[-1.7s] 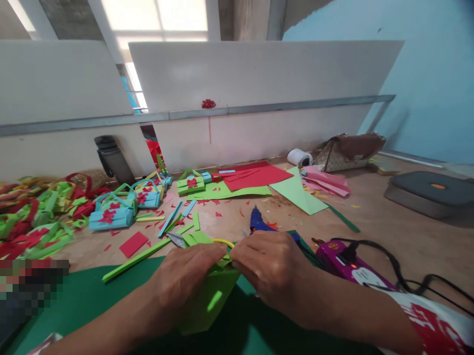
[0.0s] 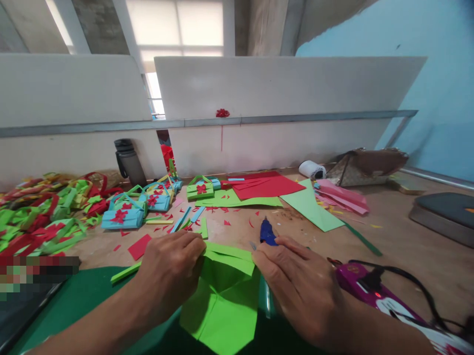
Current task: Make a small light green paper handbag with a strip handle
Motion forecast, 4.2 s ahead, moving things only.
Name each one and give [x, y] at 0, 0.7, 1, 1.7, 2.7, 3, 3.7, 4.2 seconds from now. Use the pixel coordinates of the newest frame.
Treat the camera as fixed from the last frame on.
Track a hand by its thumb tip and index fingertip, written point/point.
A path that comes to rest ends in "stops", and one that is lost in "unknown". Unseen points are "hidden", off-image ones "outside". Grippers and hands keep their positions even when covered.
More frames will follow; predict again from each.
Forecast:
light green folded paper bag: [222, 296] [211, 286] [202, 290] [216, 300] [217, 284] [228, 232] [225, 230] [232, 240]
left hand: [199, 247]/[206, 252] [198, 238]/[211, 235] [215, 249]/[221, 240] [240, 286]/[242, 291] [219, 243]/[233, 233] [180, 244]/[185, 246] [204, 260]/[202, 272] [208, 264]/[211, 271]
right hand: [278, 279]/[251, 260] [267, 307]/[246, 287] [250, 254]/[247, 246] [245, 271]/[245, 277] [248, 262]/[256, 272] [262, 231]/[270, 242] [259, 240]/[261, 231] [249, 263]/[243, 265]

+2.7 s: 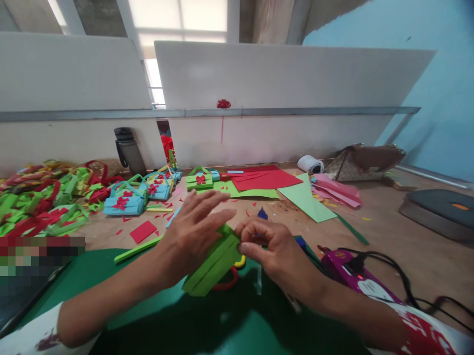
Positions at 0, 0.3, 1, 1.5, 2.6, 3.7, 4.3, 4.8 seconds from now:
light green folded paper bag: [213, 261] [225, 217] [222, 215] [229, 225] [233, 236] [229, 228] stops
left hand: [217, 227]/[230, 217] [180, 225]/[185, 227] [202, 241]/[200, 252] [206, 245]/[208, 251] [216, 259]/[215, 267] [204, 245]/[204, 252] stops
right hand: [243, 244]/[250, 252] [258, 217]/[264, 227] [254, 225]/[256, 217] [243, 245]/[239, 247] [233, 259]/[235, 268] [252, 252]/[252, 254] [255, 244]/[256, 255] [250, 242]/[250, 252]

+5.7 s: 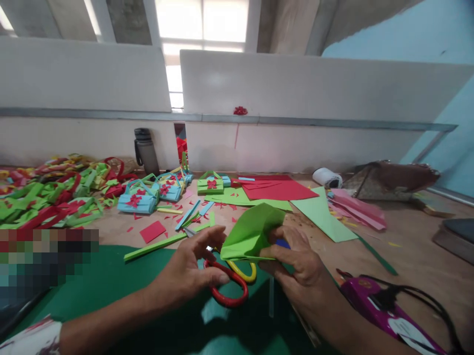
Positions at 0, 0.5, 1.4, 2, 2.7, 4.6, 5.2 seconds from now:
light green folded paper bag: [250, 235] [243, 247] [245, 250] [246, 256] [248, 250] [239, 315] [232, 341]
left hand: [232, 276]/[230, 230] [226, 258]/[235, 234] [222, 259]/[218, 279] [224, 265]/[225, 283] [230, 273]/[237, 270] [218, 258]/[231, 268] [251, 310]/[239, 337]
right hand: [262, 255]/[252, 260] [270, 260]/[250, 262] [265, 259]/[254, 254] [263, 274]/[241, 279] [265, 273]/[241, 272] [262, 281]/[245, 259] [244, 294]/[237, 285]

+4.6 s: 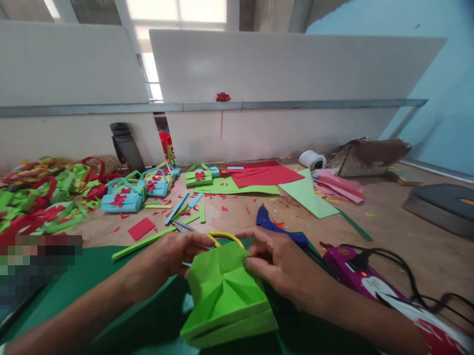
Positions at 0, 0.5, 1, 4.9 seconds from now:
light green folded paper bag: [226, 294] [220, 318] [211, 271] [206, 284]
left hand: [202, 244]/[218, 253] [236, 287]/[227, 313] [211, 243]/[215, 251] [209, 244]/[203, 261]
right hand: [248, 261]/[232, 242] [231, 274]/[225, 267] [283, 233]/[269, 224] unknown

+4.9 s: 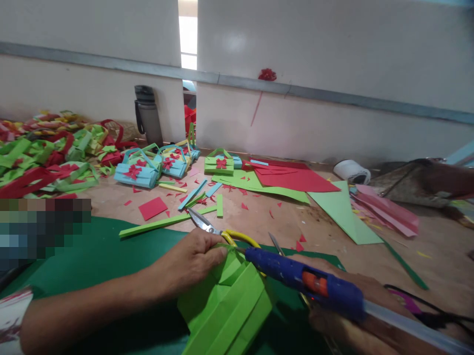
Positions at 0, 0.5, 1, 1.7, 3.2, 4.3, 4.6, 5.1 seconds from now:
light green folded paper bag: [226, 304] [227, 300] [228, 311] [206, 349] [222, 329] [280, 327] [271, 329] [279, 328]
blue hot glue gun: hidden hidden [319, 247] [297, 264] [312, 240] stops
long light green paper strip: [167, 222] [167, 222] [167, 222] [167, 222] [238, 188] [320, 221] [336, 225] [327, 236]
left hand: [234, 252]/[223, 271] [232, 251]/[227, 270] [241, 258]/[230, 280] [208, 290]/[198, 302] [197, 277]/[208, 290] [275, 281]/[261, 297] [263, 275]/[266, 281] [270, 276]/[262, 288]

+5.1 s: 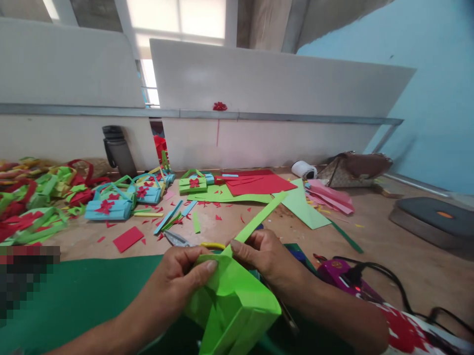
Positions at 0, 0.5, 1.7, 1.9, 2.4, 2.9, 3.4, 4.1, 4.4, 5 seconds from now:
light green folded paper bag: [231, 304] [225, 306] [224, 309] [224, 309] [224, 312] [223, 312] [228, 323] [235, 318] [232, 311] [236, 309]
long light green paper strip: [255, 223] [272, 198] [245, 212] [245, 212] [245, 211] [238, 213] [257, 208] [273, 205] [267, 203] [246, 216]
left hand: [221, 264]/[221, 279] [224, 261]/[229, 265] [226, 260]/[228, 270] [228, 263]/[229, 272] [226, 266]/[227, 276] [224, 268]/[229, 274] [230, 274]/[228, 285] [236, 277]/[229, 288] [237, 274]/[229, 282] [238, 269]/[232, 274]
right hand: [227, 245]/[228, 261] [242, 227]/[242, 234] [226, 254]/[226, 254] [226, 255]/[226, 255] [226, 256]/[225, 256] [222, 259]/[218, 258] [224, 268]/[221, 275] [232, 270]/[228, 280] [228, 262]/[224, 272] [228, 248]/[232, 262]

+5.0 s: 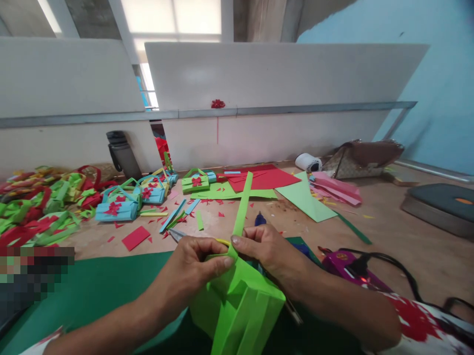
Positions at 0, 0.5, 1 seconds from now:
long light green paper strip: [242, 210] [238, 216] [235, 222]
right hand: [228, 243]/[233, 257] [225, 245]/[230, 260] [224, 252]/[233, 264]

